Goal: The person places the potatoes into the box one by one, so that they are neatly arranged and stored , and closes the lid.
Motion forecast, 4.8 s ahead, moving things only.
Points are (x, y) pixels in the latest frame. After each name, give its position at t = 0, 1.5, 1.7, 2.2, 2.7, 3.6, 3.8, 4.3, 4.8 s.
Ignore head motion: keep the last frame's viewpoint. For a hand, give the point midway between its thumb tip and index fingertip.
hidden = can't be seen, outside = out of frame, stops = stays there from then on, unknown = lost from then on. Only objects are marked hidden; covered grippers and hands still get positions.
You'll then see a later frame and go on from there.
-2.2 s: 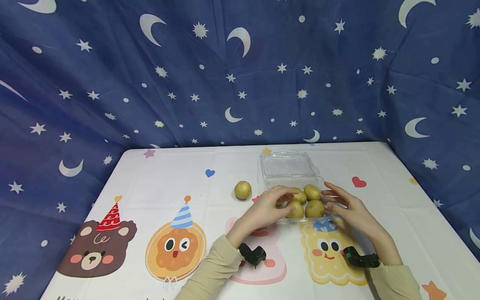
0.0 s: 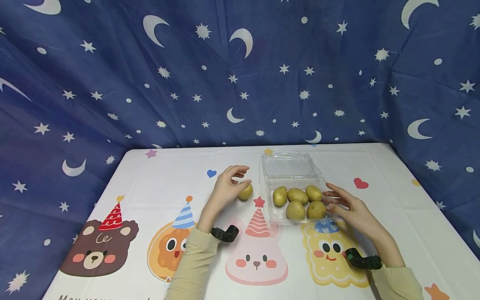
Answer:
left hand: (249, 175) (247, 189) (247, 190) (247, 190) (247, 191) (248, 191) (248, 190) (251, 189) (255, 188)

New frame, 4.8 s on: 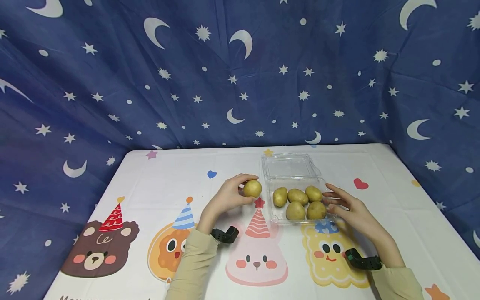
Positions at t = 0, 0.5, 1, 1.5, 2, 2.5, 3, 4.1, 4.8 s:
round yellow potato: (252, 189) (257, 189) (263, 190) (270, 194) (279, 200) (281, 205) (282, 211) stops
left hand: (255, 189) (261, 189) (267, 190) (274, 194) (283, 202) (284, 205) (283, 208) (284, 201) (270, 184)

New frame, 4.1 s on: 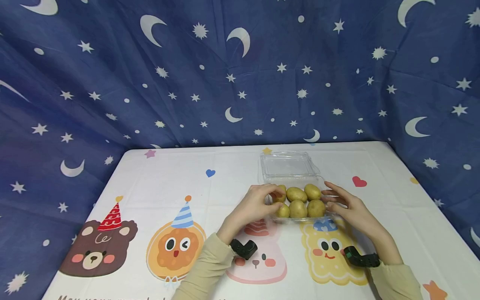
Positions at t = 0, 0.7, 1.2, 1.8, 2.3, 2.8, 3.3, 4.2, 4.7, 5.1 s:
clear plastic box with hinged lid: (293, 186) (293, 186) (293, 186) (293, 187) (292, 185) (294, 180) (295, 181) (297, 195) stops
left hand: (282, 200) (268, 183) (260, 180) (260, 173) (262, 169) (262, 162) (262, 162) (265, 175) (267, 186) (264, 196)
right hand: (324, 194) (326, 187) (325, 174) (317, 168) (315, 165) (319, 155) (325, 153) (337, 170) (338, 186) (336, 195)

